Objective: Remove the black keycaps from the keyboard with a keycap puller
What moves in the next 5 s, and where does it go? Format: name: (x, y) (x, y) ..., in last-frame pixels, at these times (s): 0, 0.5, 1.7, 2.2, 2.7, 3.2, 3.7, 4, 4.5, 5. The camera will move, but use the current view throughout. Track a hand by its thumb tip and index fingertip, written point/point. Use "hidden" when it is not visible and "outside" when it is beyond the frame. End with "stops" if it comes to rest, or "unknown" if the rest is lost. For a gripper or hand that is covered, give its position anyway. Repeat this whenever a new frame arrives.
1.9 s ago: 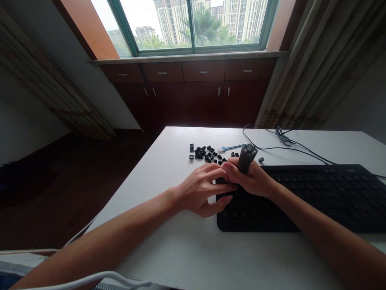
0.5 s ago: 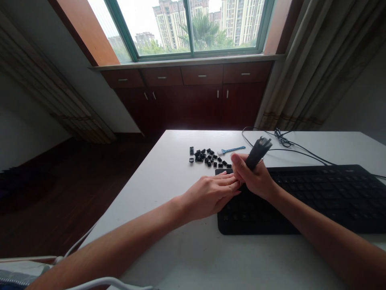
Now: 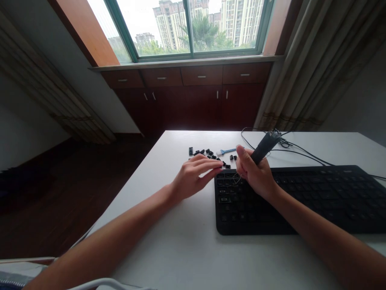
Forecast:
dark keycap puller: (257, 156) (258, 156) (276, 147) (276, 148) (262, 168) (251, 168) (243, 169) (240, 167) (237, 169) (239, 172)
black keycap: (221, 167) (210, 156) hidden hidden hidden hidden hidden hidden hidden hidden
left hand: (219, 173)/(225, 165) (209, 159)/(212, 155) (224, 246)/(224, 208) (224, 231)/(220, 207) (230, 201)/(226, 190) (232, 198)/(236, 190) (232, 198)/(233, 193) (232, 199)/(234, 195) (230, 197)/(233, 194) (229, 198)/(230, 196)
right hand: (238, 148)/(245, 172) (240, 147)/(246, 170) (254, 137)/(263, 162) (254, 140)/(265, 163) (240, 164)/(252, 188) (231, 166)/(244, 184) (224, 169)/(238, 182) (222, 166)/(237, 180) (217, 177)/(232, 183) (218, 174)/(231, 187)

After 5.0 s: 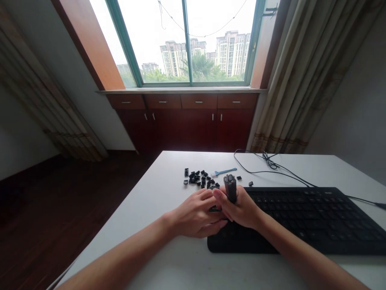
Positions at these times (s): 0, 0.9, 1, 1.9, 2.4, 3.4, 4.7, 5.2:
dark keycap puller: (232, 194) (235, 195) (235, 195) (240, 188) (248, 187) (252, 186) (249, 184) (257, 180)
black keycap: hidden hidden hidden hidden (226, 206) (203, 176) hidden hidden
left hand: (224, 222)/(224, 220) (224, 224)/(223, 222) (225, 224)/(224, 223) (225, 224)/(232, 215) (220, 212)/(229, 203) (203, 179)/(205, 175) (219, 219)/(226, 208) (222, 216)/(226, 202)
right hand: (213, 197)/(225, 209) (217, 193)/(228, 206) (218, 193)/(230, 207) (222, 183)/(231, 201) (230, 179)/(237, 202) (232, 179)/(239, 206) (231, 177)/(237, 200) (238, 173)/(247, 196)

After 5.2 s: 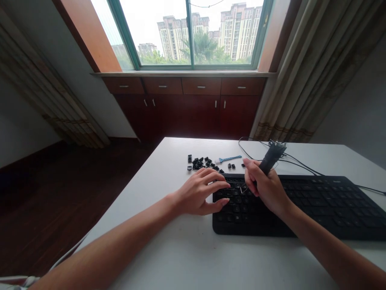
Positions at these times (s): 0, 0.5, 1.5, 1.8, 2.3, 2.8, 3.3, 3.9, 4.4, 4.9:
dark keycap puller: (265, 166) (257, 166) (245, 171) (245, 169) (245, 171) (247, 172) (249, 167) (254, 164) (260, 164) (259, 165)
black keycap: hidden hidden hidden hidden hidden hidden hidden (238, 188) (232, 184) (206, 161)
left hand: (227, 201)/(231, 187) (229, 206)/(238, 192) (229, 205)/(239, 195) (230, 205)/(239, 197) (233, 206)/(243, 196) (232, 204)/(244, 195) (231, 204)/(244, 190) (236, 200)/(239, 187) (228, 186)/(232, 182) (206, 163)/(207, 162)
right hand: (245, 159)/(254, 182) (238, 163)/(249, 185) (227, 173)/(239, 185) (227, 172)/(238, 192) (227, 172)/(240, 185) (229, 171)/(242, 184) (234, 163)/(242, 180) (238, 157)/(245, 179) stops

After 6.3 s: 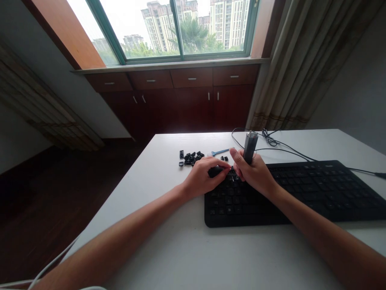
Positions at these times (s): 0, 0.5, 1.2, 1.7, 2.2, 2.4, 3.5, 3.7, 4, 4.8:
dark keycap puller: (248, 155) (240, 155) (231, 154) (233, 155) (234, 160) (236, 160) (248, 150) (247, 150) (248, 151) (260, 146)
black keycap: hidden hidden hidden hidden hidden hidden (220, 166) (203, 155) (196, 155) hidden
left hand: (227, 171)/(230, 169) (230, 181)/(231, 175) (230, 179)/(229, 178) (226, 189)/(234, 188) (228, 191)/(236, 188) (228, 191)/(237, 189) (220, 169)/(221, 165) (203, 156)/(203, 154) (196, 154)/(196, 155) (223, 226)/(237, 175)
right hand: (231, 153)/(239, 171) (225, 154)/(235, 167) (217, 156)/(229, 170) (217, 159)/(229, 171) (217, 158)/(230, 172) (218, 158)/(233, 171) (233, 141)/(239, 164) (230, 142)/(238, 164) (231, 143)/(239, 165) (239, 141)/(249, 160)

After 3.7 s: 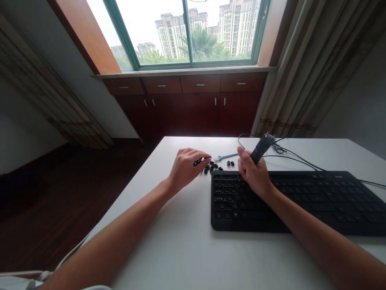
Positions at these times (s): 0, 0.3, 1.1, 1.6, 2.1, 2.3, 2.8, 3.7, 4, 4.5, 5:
dark keycap puller: (255, 156) (256, 157) (268, 152) (271, 156) (271, 157) (270, 156) (262, 164) (256, 167) (250, 166) (242, 168) (242, 171)
left hand: (210, 159)/(211, 157) (203, 158)/(203, 159) (229, 230)/(244, 180) (221, 239)/(245, 179) (220, 232)/(243, 175) (230, 212)/(239, 177) (231, 201)/(234, 192) (230, 204)/(239, 198) (230, 203)/(239, 198) (230, 199)/(235, 197) (230, 207)/(244, 203)
right hand: (239, 148)/(245, 170) (239, 148)/(246, 170) (247, 146)/(257, 165) (249, 152)/(262, 171) (251, 151)/(260, 169) (252, 149)/(259, 168) (242, 163)/(246, 170) (235, 162)/(248, 185) (231, 164)/(241, 187) (224, 167)/(235, 180) (225, 170)/(236, 183)

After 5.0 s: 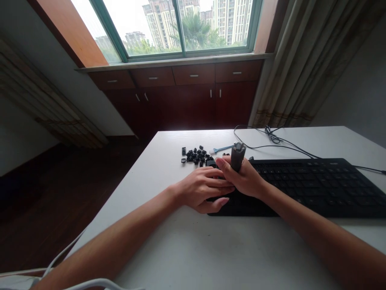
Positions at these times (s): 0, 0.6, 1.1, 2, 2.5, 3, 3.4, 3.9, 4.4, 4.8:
dark keycap puller: (236, 162) (246, 159) (261, 155) (261, 155) (260, 156) (261, 154) (260, 154) (254, 158) (247, 163) (247, 163)
black keycap: hidden hidden (230, 183) (191, 144) (191, 148) hidden hidden hidden hidden hidden
left hand: (225, 199)/(239, 194) (223, 198)/(238, 193) (227, 191)/(231, 178) (192, 144)/(192, 141) (192, 143)/(195, 144) (201, 154)/(205, 147) (224, 201)/(230, 179) (220, 222)/(222, 193) (219, 218)/(222, 192) (219, 216)/(226, 191)
right hand: (218, 162)/(230, 175) (227, 154)/(236, 173) (242, 144)/(246, 170) (241, 146)/(246, 170) (240, 146)/(246, 169) (241, 145)/(247, 167) (240, 146)/(246, 164) (235, 151)/(243, 173) (227, 160)/(236, 182) (227, 160)/(237, 182)

